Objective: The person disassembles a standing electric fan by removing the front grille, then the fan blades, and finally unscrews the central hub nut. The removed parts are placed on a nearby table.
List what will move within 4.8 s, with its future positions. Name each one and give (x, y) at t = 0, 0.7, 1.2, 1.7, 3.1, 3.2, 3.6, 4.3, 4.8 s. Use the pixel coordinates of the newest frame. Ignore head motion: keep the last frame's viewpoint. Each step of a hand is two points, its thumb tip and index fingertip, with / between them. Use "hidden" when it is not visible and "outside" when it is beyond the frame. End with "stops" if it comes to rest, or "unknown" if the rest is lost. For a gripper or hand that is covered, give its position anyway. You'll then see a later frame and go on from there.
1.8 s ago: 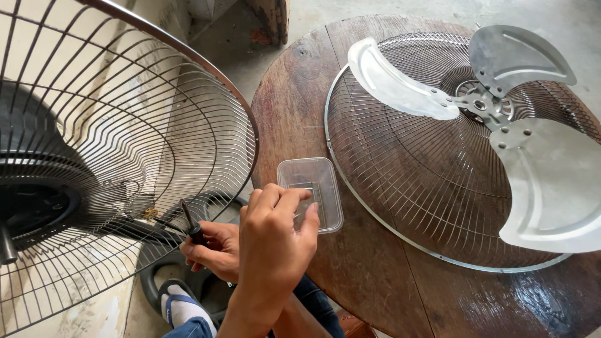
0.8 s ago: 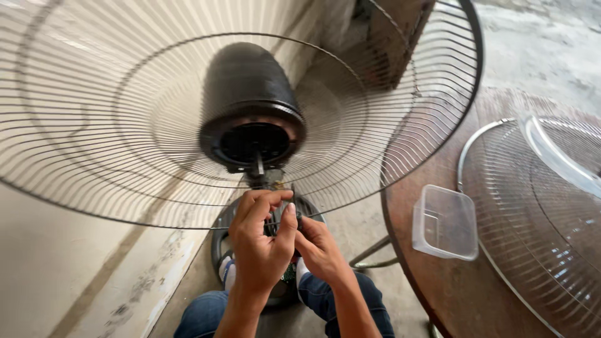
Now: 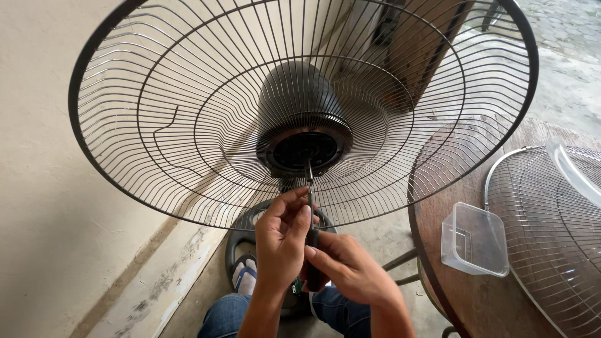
black-handled screwdriver: (312, 235) (322, 204) (318, 190) (327, 188) stops
left hand: (308, 209)/(308, 191) (296, 174)/(297, 165) (301, 173)/(313, 182) (307, 174)/(318, 191) stops
right hand: (308, 246)/(302, 262) (325, 211)/(306, 214) (322, 194)/(303, 202) (343, 188)/(316, 193) (327, 179)/(307, 199) (342, 182)/(316, 193) (342, 187)/(317, 192) (340, 188)/(313, 191) (337, 188)/(313, 192)

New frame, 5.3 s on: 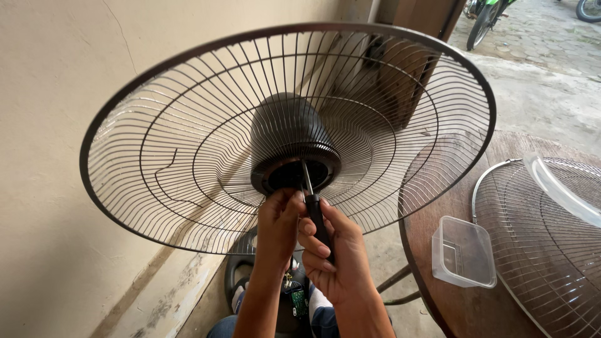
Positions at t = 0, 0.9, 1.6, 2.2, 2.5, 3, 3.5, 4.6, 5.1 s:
left hand: (299, 193)/(306, 203) (297, 192)/(285, 185) (295, 193)/(281, 172) (293, 191)/(280, 171) (291, 192)/(277, 170) (291, 192)/(275, 171) (289, 191)/(275, 170) (294, 193)/(270, 167) (304, 194)/(277, 159)

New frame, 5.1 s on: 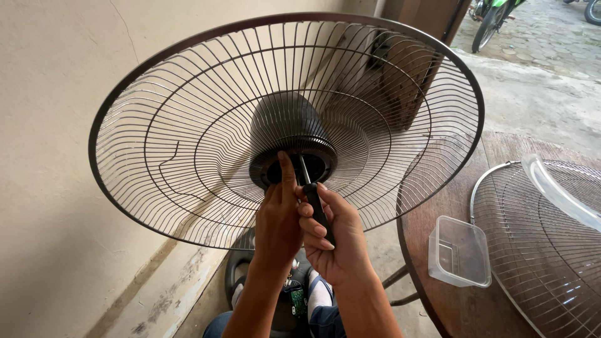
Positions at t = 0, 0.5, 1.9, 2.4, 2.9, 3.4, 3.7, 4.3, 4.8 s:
left hand: (307, 189)/(281, 155) (309, 197)/(283, 153) (316, 200)/(289, 156) (311, 198)/(292, 160) (311, 202)/(294, 161) (313, 197)/(294, 163) (315, 195)/(294, 165) stops
right hand: (325, 187)/(302, 191) (322, 187)/(303, 192) (325, 184)/(312, 196) (327, 187)/(317, 200) (315, 195)/(309, 189) (316, 196)/(324, 177) (321, 195)/(326, 190) stops

